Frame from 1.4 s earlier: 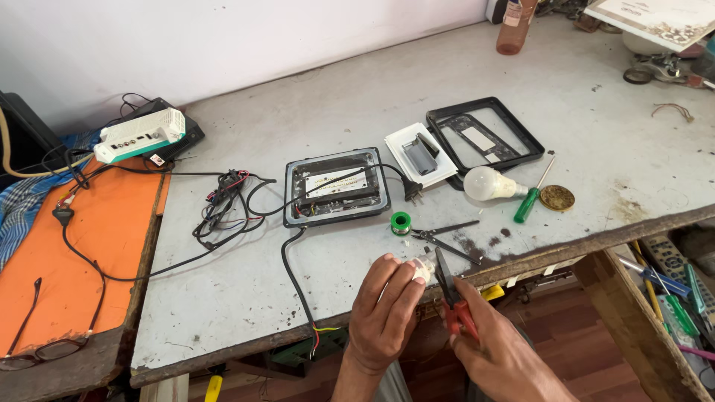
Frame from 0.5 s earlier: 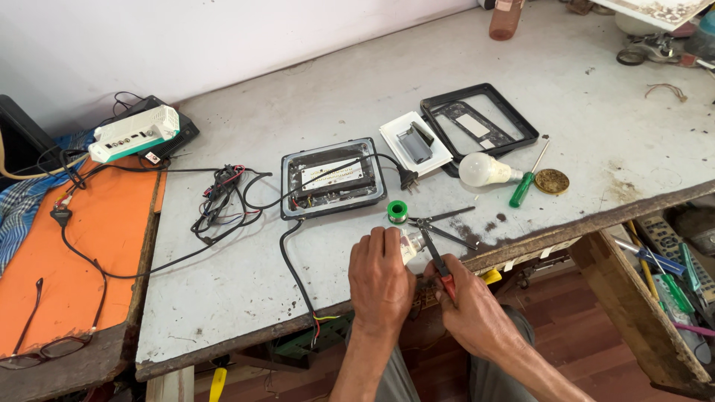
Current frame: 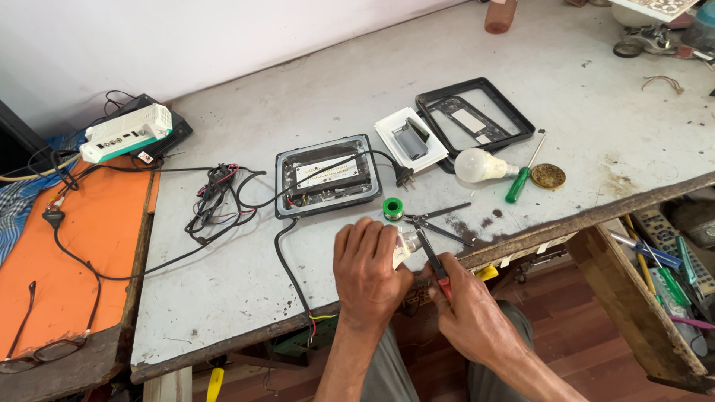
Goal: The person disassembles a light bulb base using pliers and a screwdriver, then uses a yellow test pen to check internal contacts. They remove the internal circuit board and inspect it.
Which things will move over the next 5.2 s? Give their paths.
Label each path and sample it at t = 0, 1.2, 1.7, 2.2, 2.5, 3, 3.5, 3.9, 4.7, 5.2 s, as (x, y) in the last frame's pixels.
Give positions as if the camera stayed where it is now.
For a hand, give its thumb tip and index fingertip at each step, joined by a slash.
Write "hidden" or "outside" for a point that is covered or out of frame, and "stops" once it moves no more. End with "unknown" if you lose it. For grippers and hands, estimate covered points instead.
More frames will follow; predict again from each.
white plastic bulb housing: (397, 251) (383, 256) (387, 260) (391, 260) (386, 259) (385, 261) (393, 266) (386, 268) (365, 279) (340, 306)
metal bulb cap: (412, 241) (401, 245) (402, 244) (405, 244) (406, 248) (404, 248) (407, 249) (403, 255) (394, 265) (375, 286)
red-handled pliers: (439, 270) (427, 266) (434, 264) (436, 265) (437, 274) (434, 274) (430, 290) (427, 295) (424, 301) (395, 242)
left hand: (392, 255)/(391, 234) (391, 271)/(392, 251) (397, 289)/(393, 274) (405, 275)/(403, 257) (390, 270)/(395, 248) (384, 269)/(386, 249) (386, 277)/(386, 257) (399, 276)/(392, 247) (391, 284)/(378, 259) (374, 310)/(358, 283)
right hand: (434, 289)/(434, 270) (442, 290)/(431, 271) (434, 284)/(430, 268) (432, 285)/(429, 271) (432, 305)/(424, 292) (428, 304)/(423, 294) (420, 301)/(416, 295) (418, 308)/(412, 306) (417, 310)/(400, 310) (395, 252)/(387, 229)

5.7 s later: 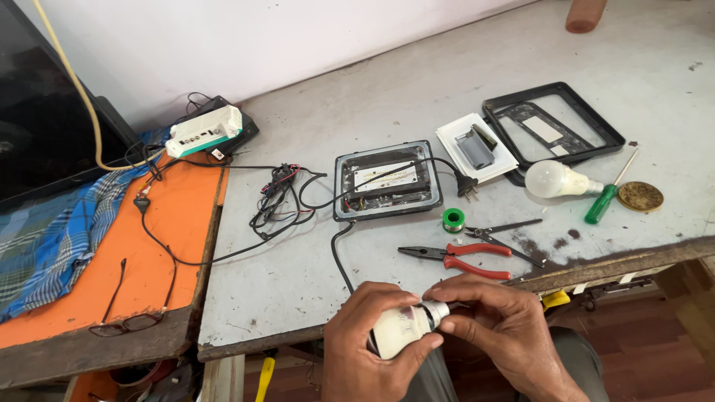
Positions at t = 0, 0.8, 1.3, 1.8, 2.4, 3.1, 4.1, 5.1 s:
white plastic bulb housing: (400, 328) (390, 332) (412, 327) (320, 302) (235, 341) (390, 267) (396, 271) (396, 273)
metal bulb cap: (437, 313) (434, 318) (428, 326) (291, 275) (199, 318) (397, 249) stops
yellow soldering iron: (266, 373) (266, 373) (266, 373) (266, 373) (268, 362) outside (711, 202) (506, 284)
left hand: (438, 340)/(416, 303) (437, 344)/(412, 309) (433, 342)/(428, 308) (279, 291)/(304, 273) (213, 333)/(221, 310) (407, 266)/(395, 245) stops
right hand: (444, 324)/(436, 296) (456, 328)/(453, 295) (447, 333)/(451, 294) (381, 379)/(372, 369) outside outside outside/(700, 213) (550, 279)/(528, 275)

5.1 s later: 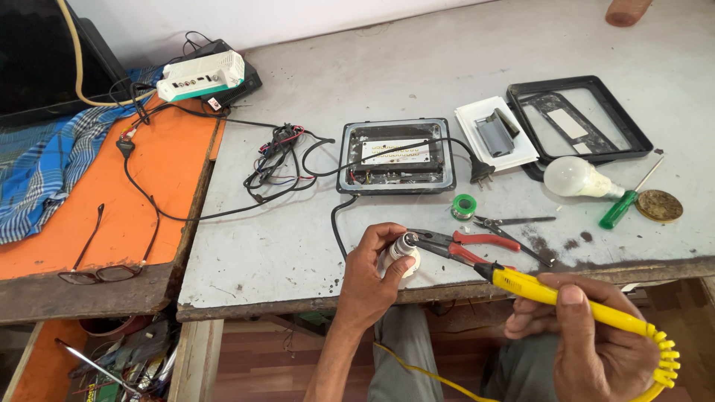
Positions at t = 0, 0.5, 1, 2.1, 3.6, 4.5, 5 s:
yellow soldering iron: (528, 287) (510, 270) (486, 252) (476, 259) (514, 268) (523, 280) (525, 283)
right hand: (575, 287)/(548, 280) (548, 267)/(535, 257) (510, 232)/(512, 231) (506, 250)/(501, 242) (550, 261)/(540, 252) (561, 279)/(546, 269) (564, 281)/(548, 274)

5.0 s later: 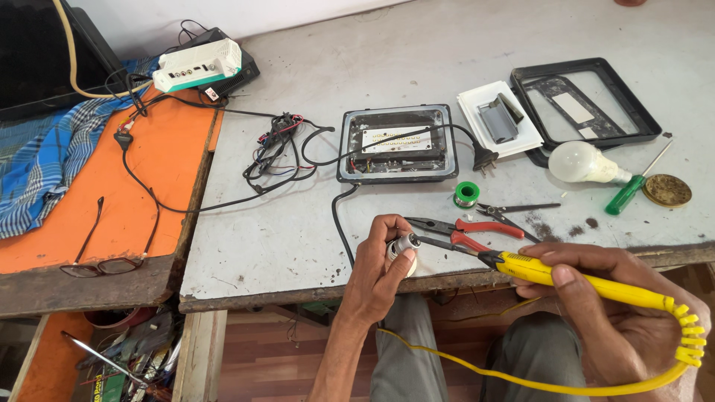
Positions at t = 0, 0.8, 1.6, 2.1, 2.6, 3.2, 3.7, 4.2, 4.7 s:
right hand: (568, 267)/(552, 260) (568, 264)/(553, 256) (576, 265)/(563, 263) (556, 279)/(542, 269) (568, 283)/(547, 279) (560, 283)/(546, 272) (564, 275)/(542, 264) (567, 265)/(548, 255) (568, 262)/(550, 252)

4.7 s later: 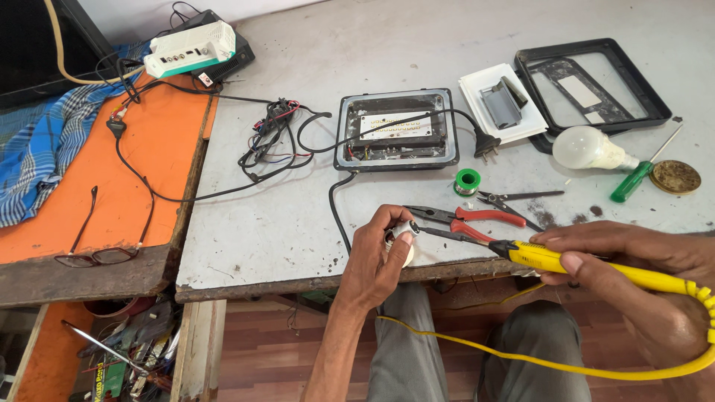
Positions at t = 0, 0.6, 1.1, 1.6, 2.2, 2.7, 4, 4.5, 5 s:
metal bulb cap: (409, 228) (420, 240) stops
yellow soldering iron: (538, 258) (577, 268) (587, 290) (577, 293) (576, 300) (569, 316) (256, 306) (256, 315) (256, 315)
left hand: (410, 234)/(411, 223) (433, 247)/(390, 191) (418, 248)/(402, 223) (414, 246)/(397, 232) (416, 246)/(405, 223) (416, 245)/(405, 223) (274, 362)/(258, 344) (367, 299)/(338, 264) (421, 250)/(399, 206)
right hand: (571, 252)/(553, 242) (617, 271)/(597, 257) (628, 291)/(608, 279) (620, 295)/(598, 284) (619, 297)/(599, 289) (612, 326)/(589, 312) (257, 354)/(250, 337) (360, 373)/(348, 373) (502, 251)/(497, 207)

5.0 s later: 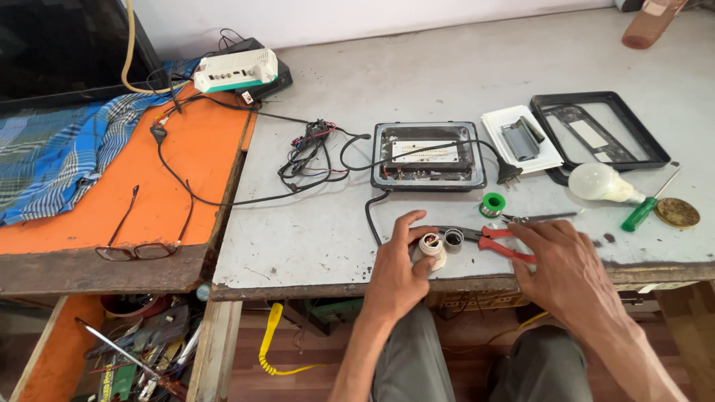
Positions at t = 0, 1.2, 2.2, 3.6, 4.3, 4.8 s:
white plastic bulb housing: (430, 251) (429, 246) (427, 246) (412, 227) (419, 254) (405, 250)
red-handled pliers: (487, 238) (483, 194) (448, 196) (565, 236) (528, 223) (472, 216)
left hand: (441, 257)/(422, 214) (432, 256)/(431, 223) (436, 254)/(430, 223) (388, 231)/(395, 216) (394, 253)/(405, 239) (380, 251)/(387, 242)
right hand: (517, 262)/(512, 221) (522, 141)/(501, 143) (468, 150)/(456, 151) (630, 206)/(607, 199) (580, 206)/(565, 195) (472, 217)/(504, 194)

